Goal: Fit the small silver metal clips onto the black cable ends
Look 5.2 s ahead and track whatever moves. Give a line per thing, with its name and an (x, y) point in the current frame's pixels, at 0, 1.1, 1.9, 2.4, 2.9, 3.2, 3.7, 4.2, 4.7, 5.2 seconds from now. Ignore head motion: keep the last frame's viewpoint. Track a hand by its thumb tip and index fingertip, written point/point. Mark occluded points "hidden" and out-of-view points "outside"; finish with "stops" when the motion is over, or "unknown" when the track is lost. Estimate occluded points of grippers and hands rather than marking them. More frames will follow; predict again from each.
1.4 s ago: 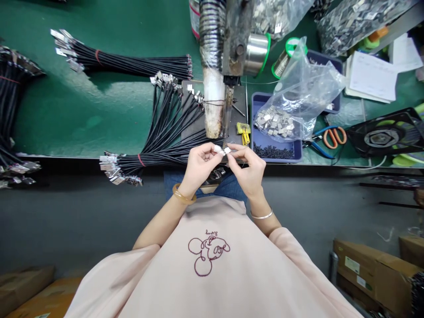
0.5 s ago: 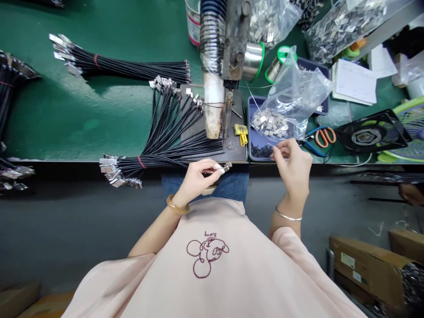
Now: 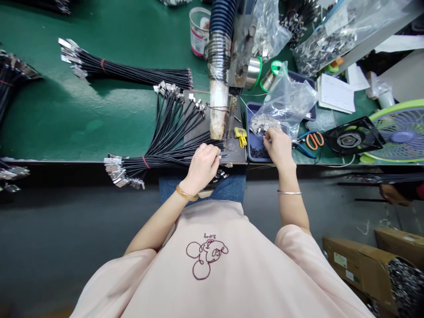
thin silver wire: (252, 113) (235, 137) (235, 137) (239, 130) (239, 132) (239, 135) (236, 133) stops
left hand: (218, 156)/(220, 160) (228, 161)/(224, 163) (227, 161)/(225, 163) (224, 154)/(223, 160) stops
right hand: (266, 139)/(264, 140) (236, 158)/(234, 161) (238, 159)/(238, 160) (233, 161)/(232, 165) (231, 159)/(230, 163) (231, 160)/(231, 165) (233, 156)/(233, 160) stops

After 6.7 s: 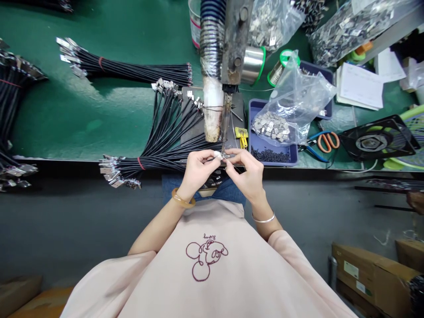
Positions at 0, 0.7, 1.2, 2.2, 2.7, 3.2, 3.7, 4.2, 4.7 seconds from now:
small silver metal clip: (225, 156) (225, 157) (225, 157) (225, 162) (222, 167) (226, 164) (223, 163) (225, 162) (224, 154)
thin silver wire: (234, 134) (233, 136) (234, 136) (231, 140) (230, 147) (237, 148) (236, 143) (233, 140) (240, 136)
left hand: (220, 159)/(220, 165) (221, 159)/(221, 161) (222, 159)/(221, 161) (220, 165)/(222, 167) (221, 171)/(219, 173) (217, 169)/(218, 171) (219, 166)/(220, 167) (220, 166)/(218, 168) (222, 159)/(219, 161)
right hand: (228, 161)/(228, 167) (228, 161)/(226, 166) (228, 163)/(225, 168) (231, 159)/(234, 163) (229, 166)/(227, 167) (229, 166)/(229, 172) (227, 166)/(225, 159) (231, 160)/(231, 157) (228, 162)/(225, 164)

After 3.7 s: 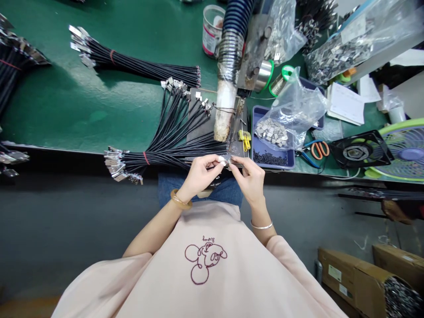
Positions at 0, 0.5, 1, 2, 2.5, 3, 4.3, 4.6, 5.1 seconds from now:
small silver metal clip: (229, 162) (231, 161) (231, 154) (233, 152) (233, 152) (233, 164) stops
thin silver wire: (242, 144) (240, 140) (246, 137) (245, 136) (246, 136) (241, 135) (260, 128) (262, 124) (261, 127)
left hand: (225, 165)/(226, 166) (226, 165)/(224, 167) (228, 158)/(225, 160) (228, 156)/(226, 157) (229, 155)/(226, 156) (227, 168)/(231, 167) (223, 168)/(223, 169) (223, 169)/(224, 168) (226, 165)/(224, 166)
right hand: (232, 165)/(230, 159) (237, 159)/(237, 157) (234, 161)/(232, 162) (234, 159)/(233, 163) (235, 160)/(232, 164) (237, 155)/(239, 160) (263, 153)/(260, 158) (265, 155)/(263, 155) (273, 147)/(271, 149)

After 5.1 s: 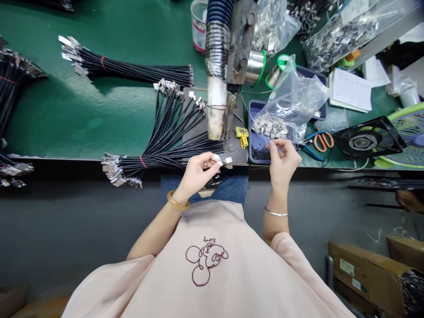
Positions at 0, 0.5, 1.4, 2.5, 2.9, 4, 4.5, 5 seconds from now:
small silver metal clip: (229, 161) (228, 161) (227, 161) (227, 153) stops
thin silver wire: (257, 123) (234, 141) (233, 140) (237, 132) (236, 130) (236, 132) (237, 136) (234, 133)
left hand: (222, 164)/(221, 165) (226, 164)/(220, 165) (225, 164)/(220, 166) (225, 154)/(222, 154) (226, 154)/(223, 154) (226, 160)/(224, 158) (223, 158)/(224, 162) (223, 155)/(224, 158)
right hand: (271, 142)/(269, 145) (230, 158)/(228, 162) (226, 159)/(227, 165) (230, 156)/(232, 161) (230, 156)/(231, 161) (232, 159)/(230, 162) (231, 159)/(227, 163) (230, 155)/(228, 160)

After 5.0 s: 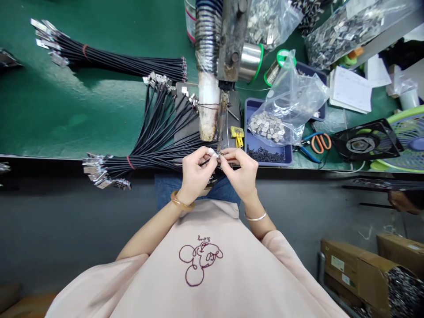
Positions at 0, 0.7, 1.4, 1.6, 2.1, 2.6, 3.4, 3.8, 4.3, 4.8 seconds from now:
small silver metal clip: hidden hidden hidden hidden (271, 141) (218, 160) (221, 158) (222, 160) (220, 154) (221, 151)
thin silver wire: (228, 134) (232, 137) (256, 115) (256, 113) (255, 119) (227, 135) (227, 135) (229, 134) stops
left hand: (215, 157)/(217, 160) (215, 161)/(215, 165) (201, 166)/(203, 167) (207, 156)/(209, 155) (209, 164)/(214, 163) (215, 164)/(213, 168) (217, 163)/(215, 163) (218, 167)/(216, 167) (217, 158)/(217, 161) (218, 155)/(216, 157)
right hand: (222, 158)/(221, 162) (223, 161)/(222, 168) (267, 146)/(271, 151) (269, 136)/(270, 138) (270, 143)/(271, 148) (222, 163)/(220, 165) (228, 163)/(223, 163) (229, 162)/(226, 164) (223, 162)/(221, 166) (221, 161)/(217, 165)

